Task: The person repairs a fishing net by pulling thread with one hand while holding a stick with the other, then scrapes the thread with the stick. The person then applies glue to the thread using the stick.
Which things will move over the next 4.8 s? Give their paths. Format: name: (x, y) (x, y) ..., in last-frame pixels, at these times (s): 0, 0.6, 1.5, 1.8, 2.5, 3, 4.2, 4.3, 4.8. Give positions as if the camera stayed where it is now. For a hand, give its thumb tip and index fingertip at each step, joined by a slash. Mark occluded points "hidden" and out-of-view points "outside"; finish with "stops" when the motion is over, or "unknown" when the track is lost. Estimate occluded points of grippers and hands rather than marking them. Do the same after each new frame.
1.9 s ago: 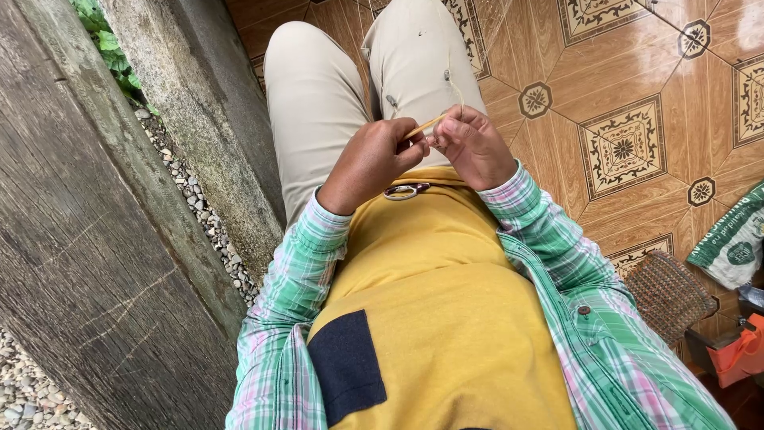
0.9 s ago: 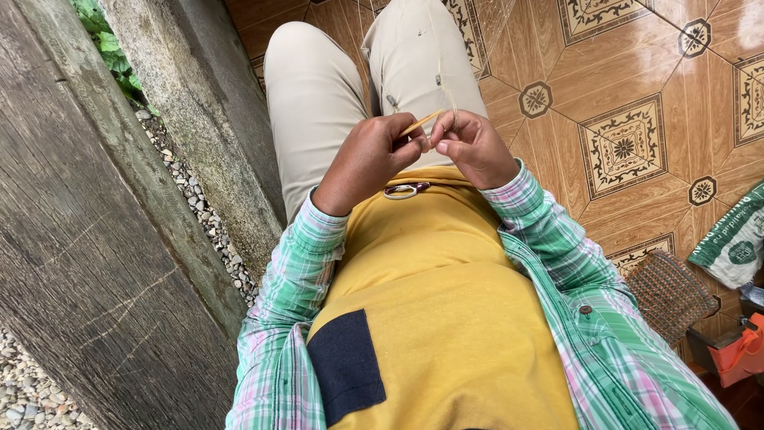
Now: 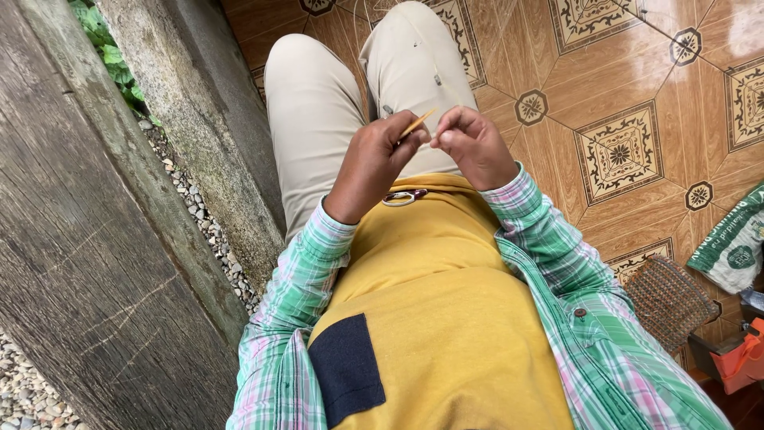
orange netting needle stick: (406, 131) (391, 115) (365, 109) (365, 112) (374, 118) (357, 101) (361, 121) (361, 120) (405, 141)
fishing net thread with small weights: (432, 141) (449, 133) (436, 127) (436, 129) (438, 138) (436, 144) (432, 154) (430, 156) (438, 149)
left hand: (423, 136)/(422, 137) (417, 110)/(426, 95) (384, 99)/(381, 106) (384, 100)/(381, 108) (401, 118)/(396, 122) (389, 103)/(386, 92) (381, 100)/(387, 130) (388, 105)/(397, 131) (413, 139)/(392, 147)
right hand: (439, 136)/(437, 128) (488, 120)/(473, 92) (472, 114)/(471, 92) (461, 117)/(462, 99) (460, 110)/(457, 106) (461, 116)/(455, 115) (443, 137)/(439, 145) (437, 147)/(435, 149) (435, 159)/(435, 150)

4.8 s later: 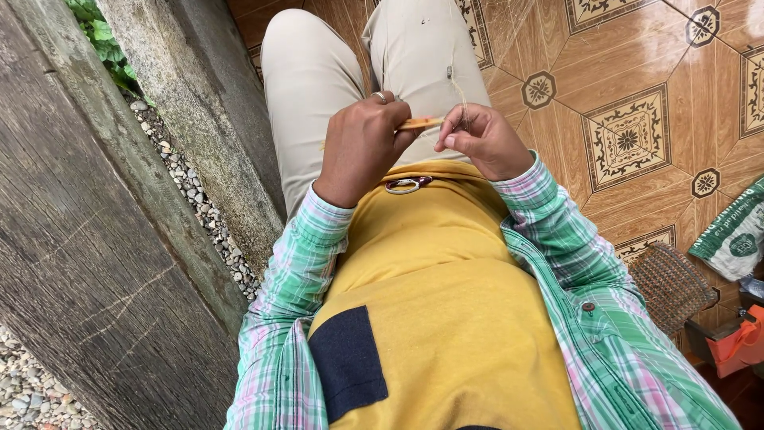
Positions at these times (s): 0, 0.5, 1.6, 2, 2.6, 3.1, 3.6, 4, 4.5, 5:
orange netting needle stick: (409, 124) (415, 117) (407, 107) (394, 107) (278, 152) (237, 114) (353, 92) (425, 134) stops
fishing net thread with small weights: (444, 134) (437, 137) (450, 139) (459, 139) (478, 131) (473, 102) (466, 101) (472, 89) (470, 85) (464, 96)
left hand: (418, 122)/(396, 131) (433, 113)/(412, 132) (431, 99)/(428, 126) (414, 101)/(427, 109) (299, 148)/(313, 136) (250, 105)/(223, 89) (342, 113)/(351, 71) (414, 148)/(416, 137) (410, 148)/(421, 140) (419, 150)/(421, 139)
right hand: (441, 143)/(441, 134) (431, 141)/(428, 131) (455, 130)/(457, 120) (465, 130)/(463, 124) (498, 106)/(495, 102) (484, 73)/(481, 64) (479, 79)/(476, 69) (481, 73)/(475, 62) (481, 78)/(477, 69) (476, 92)/(472, 77)

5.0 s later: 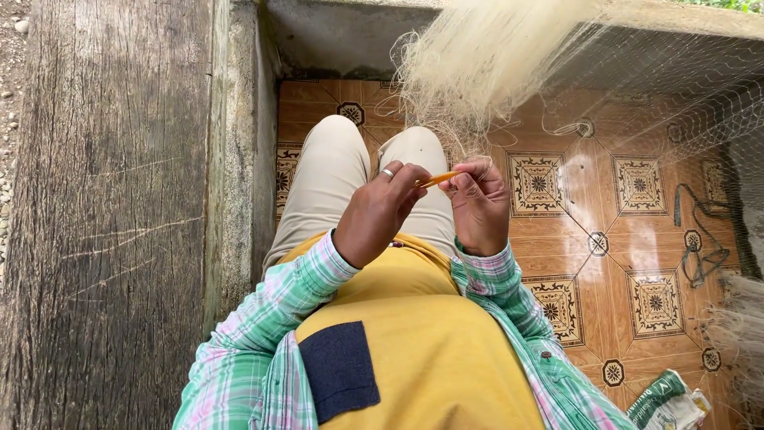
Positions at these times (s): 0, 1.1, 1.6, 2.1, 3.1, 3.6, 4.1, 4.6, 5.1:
orange netting needle stick: (432, 180) (449, 181) (444, 210) (464, 273) (416, 209) (411, 202) (417, 182) (432, 238) (418, 206)
fishing net thread with small weights: (452, 177) (449, 176) (442, 174) (438, 189) (448, 187) (444, 194) (444, 191) (443, 189) (454, 188)
left hand: (423, 189)/(428, 180) (424, 190)/(450, 166) (442, 206)/(452, 201) (470, 284)/(489, 291) (420, 184)/(411, 145) (413, 175)/(412, 138) (417, 180)/(421, 169) (423, 258)/(431, 250) (434, 222)/(428, 193)
right hand: (460, 175)/(459, 169) (438, 187)/(444, 180) (425, 190)/(430, 192) (448, 175)/(444, 173) (465, 178)/(464, 177) (450, 187)/(449, 184) (452, 179)/(450, 177) (450, 173)/(449, 170) (457, 168)/(452, 164)

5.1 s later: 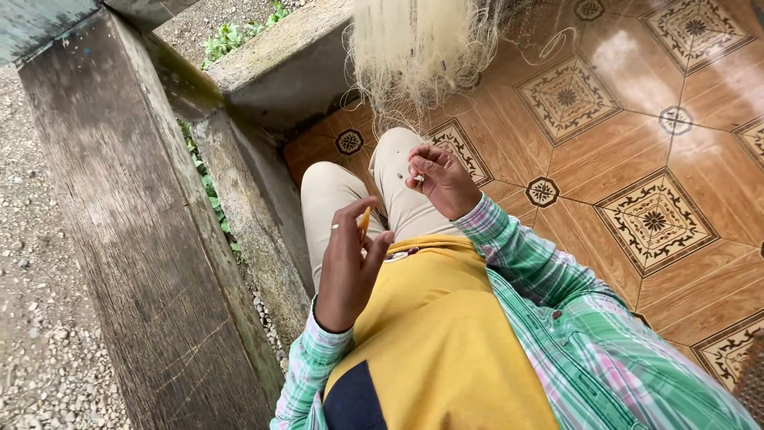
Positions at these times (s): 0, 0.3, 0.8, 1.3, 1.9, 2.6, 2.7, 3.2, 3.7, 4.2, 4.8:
orange netting needle stick: (364, 223) (380, 242) (338, 270) (368, 260) (391, 253) (334, 218) (331, 219) (334, 236) (322, 235) (327, 233) (326, 230)
fishing net thread with small weights: (419, 178) (417, 174) (414, 174) (418, 172) (416, 175) (414, 168) (413, 171) (412, 177) (414, 189) (424, 198) (418, 205)
left hand: (385, 232)/(369, 207) (395, 247)/(391, 242) (373, 263)/(394, 269) (386, 230)/(368, 201) (412, 257)/(397, 251) (353, 210)/(345, 230) (350, 210)/(343, 230) (357, 224)/(347, 242) (336, 219)/(326, 241) (343, 217)/(334, 239) (342, 214)/(334, 234)
right hand: (413, 159)/(408, 156) (415, 152)/(406, 148) (423, 148)/(403, 147) (423, 149)/(407, 147) (420, 149)/(410, 150) (420, 160)/(410, 159) (419, 163)/(410, 164) (417, 172)/(410, 171) (419, 188)/(414, 188) (428, 195)/(425, 190) (417, 211)/(416, 204)

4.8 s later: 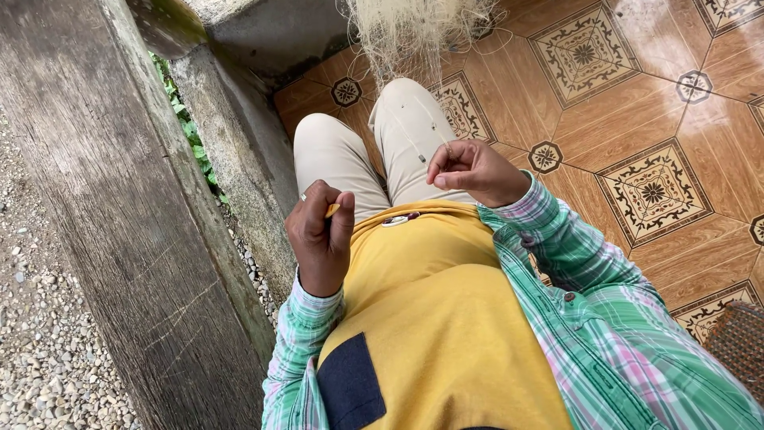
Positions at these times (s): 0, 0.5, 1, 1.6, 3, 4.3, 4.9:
orange netting needle stick: (332, 210) (335, 211) (386, 230) (380, 186) (347, 165) (380, 200) (345, 217)
fishing net thread with small weights: (432, 174) (432, 174) (438, 161) (416, 173) (434, 157) (438, 152) (439, 148)
left hand: (348, 193)/(341, 214) (350, 192)/(342, 216) (408, 218)/(397, 226) (379, 151)/(407, 145) (354, 149)/(359, 155) (404, 205)/(382, 159) (377, 203)/(395, 221)
right hand: (431, 181)/(430, 173) (433, 179)/(433, 171) (446, 165)/(434, 153) (451, 158)/(417, 169) (456, 155)/(428, 123) (462, 166)/(439, 126) (461, 156)/(442, 117)

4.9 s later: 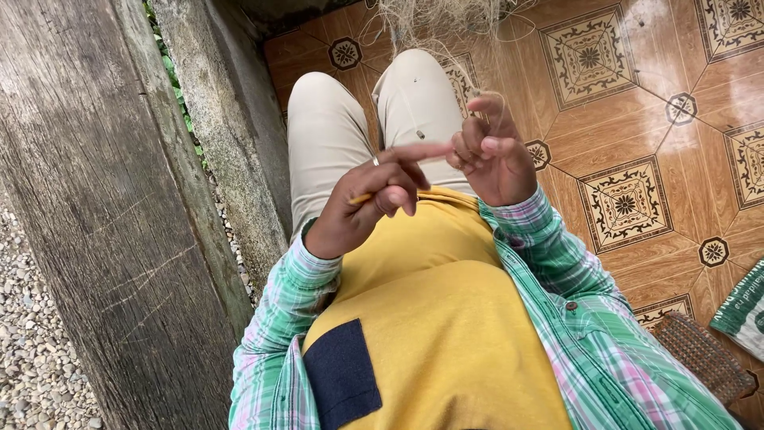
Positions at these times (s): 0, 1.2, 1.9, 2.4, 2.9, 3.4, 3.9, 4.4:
orange netting needle stick: (362, 198) (387, 171) (386, 167) (387, 161) (386, 166) (414, 202) (405, 202) (379, 213)
fishing net thread with small weights: (463, 134) (457, 146) (452, 143) (448, 143) (450, 149) (445, 163) (442, 179) (446, 153)
left hand: (402, 188)/(415, 210) (415, 164)/(416, 169) (407, 150)/(406, 156) (406, 146)/(407, 152) (404, 148)/(397, 135) (432, 194)/(420, 191) (431, 187)/(422, 187) (399, 185)/(405, 160)
right hand: (485, 147)/(473, 101) (483, 165)/(473, 120) (463, 163)/(477, 112) (460, 162)/(469, 110) (451, 175)/(469, 111) (450, 179)/(471, 106) (441, 197)/(461, 117) (462, 167)/(485, 89)

